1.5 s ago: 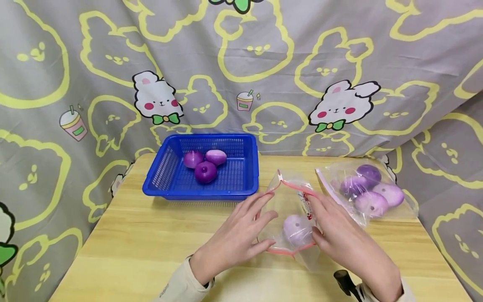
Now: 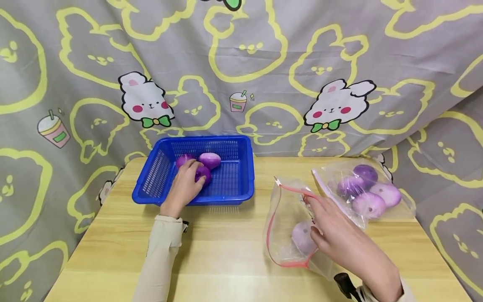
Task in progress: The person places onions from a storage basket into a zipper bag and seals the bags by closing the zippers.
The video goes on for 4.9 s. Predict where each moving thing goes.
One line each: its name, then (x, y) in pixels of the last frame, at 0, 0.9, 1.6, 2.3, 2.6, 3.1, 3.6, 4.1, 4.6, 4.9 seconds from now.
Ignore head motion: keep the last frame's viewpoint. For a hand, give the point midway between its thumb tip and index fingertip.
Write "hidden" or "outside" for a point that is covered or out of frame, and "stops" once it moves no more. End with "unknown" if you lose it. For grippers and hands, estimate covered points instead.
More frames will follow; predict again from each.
pale lilac onion: (304, 237) (308, 235) (307, 233) (310, 232) (311, 230) (311, 230) (311, 232) (309, 235) (306, 244) (305, 250)
deep purple onion with pale base: (202, 175) (204, 188) (203, 174) (212, 172) (214, 173) (225, 176) (245, 193) (280, 226) (295, 249) (289, 234)
left hand: (202, 172) (205, 184) (205, 171) (215, 171) (218, 172) (229, 178) (249, 195) (283, 229) (298, 250) (293, 238)
right hand: (311, 213) (311, 212) (307, 209) (311, 202) (313, 200) (314, 198) (313, 201) (309, 203) (306, 211) (304, 214)

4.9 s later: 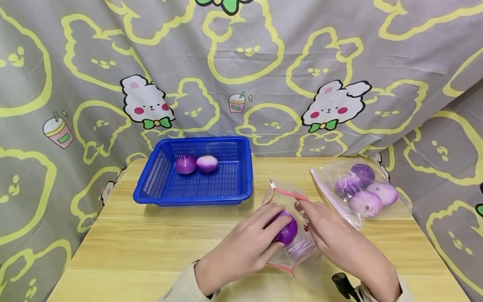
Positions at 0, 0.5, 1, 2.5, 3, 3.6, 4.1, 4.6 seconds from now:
clear zipper bag with red seal: (294, 228) (293, 227) (297, 217) (295, 220) (289, 222) stops
pale lilac onion: (301, 246) (297, 243) (307, 233) hidden (305, 230) (310, 232) (310, 233) hidden
deep purple onion with pale base: (284, 228) (278, 226) (289, 222) (297, 240) (288, 233) (293, 238) stops
left hand: (289, 234) (283, 232) (289, 249) (301, 266) (270, 236) (273, 237) (249, 218) (231, 198)
right hand: (300, 211) (301, 214) (318, 201) (308, 202) (316, 210) (314, 208) (310, 207) (309, 202)

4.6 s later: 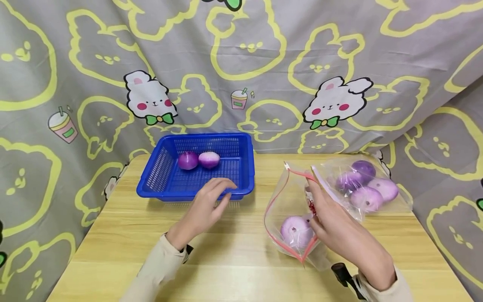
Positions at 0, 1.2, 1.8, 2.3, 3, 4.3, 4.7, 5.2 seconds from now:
white-topped purple onion: (209, 159) (209, 159) (209, 159) (209, 159) (209, 159) (219, 161) (224, 161) (224, 161)
left hand: (233, 192) (217, 174) (219, 159) (216, 155) (214, 151) (217, 162) stops

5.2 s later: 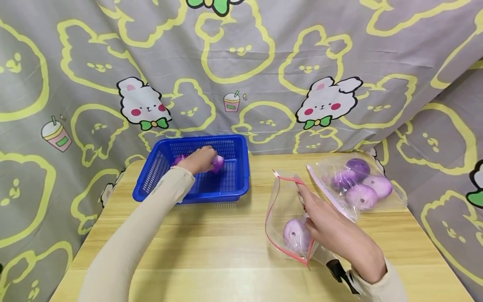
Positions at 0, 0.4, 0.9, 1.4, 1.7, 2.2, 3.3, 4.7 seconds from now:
white-topped purple onion: (216, 164) (217, 163) (217, 166) (220, 166) (220, 166) (214, 167) (220, 177) (267, 211)
left hand: (213, 166) (214, 163) (215, 166) (218, 166) (217, 165) (212, 166) (219, 179) (265, 217)
right hand: (304, 201) (304, 202) (305, 202) (303, 203) (303, 203) (303, 203) (301, 201) (292, 200)

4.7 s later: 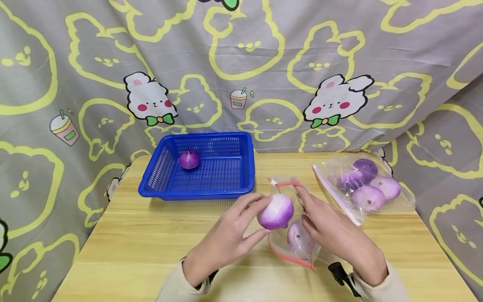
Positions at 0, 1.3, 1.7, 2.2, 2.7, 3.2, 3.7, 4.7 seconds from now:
clear zipper bag with red seal: (296, 226) (290, 229) (289, 221) (289, 220) (286, 213) (288, 214) (288, 216) (287, 218)
deep purple onion with pale base: (300, 237) (291, 243) (288, 233) (288, 235) (274, 225) (284, 227) (286, 230) (288, 233)
white-topped purple onion: (275, 211) (278, 217) (279, 210) (293, 206) (282, 202) (293, 204) stops
left hand: (272, 216) (278, 224) (269, 214) (257, 209) (251, 202) (256, 206) (262, 218) (248, 205)
right hand: (299, 200) (290, 207) (295, 202) (303, 199) (311, 198) (312, 195) (306, 195) (303, 197)

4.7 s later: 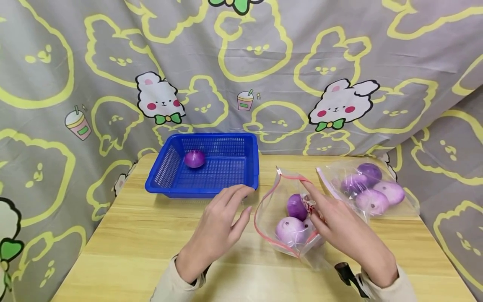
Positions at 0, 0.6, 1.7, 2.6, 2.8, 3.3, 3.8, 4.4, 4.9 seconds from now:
left hand: (253, 202) (244, 203) (219, 185) (209, 165) (206, 162) (201, 152) (201, 143) (199, 144) (194, 160)

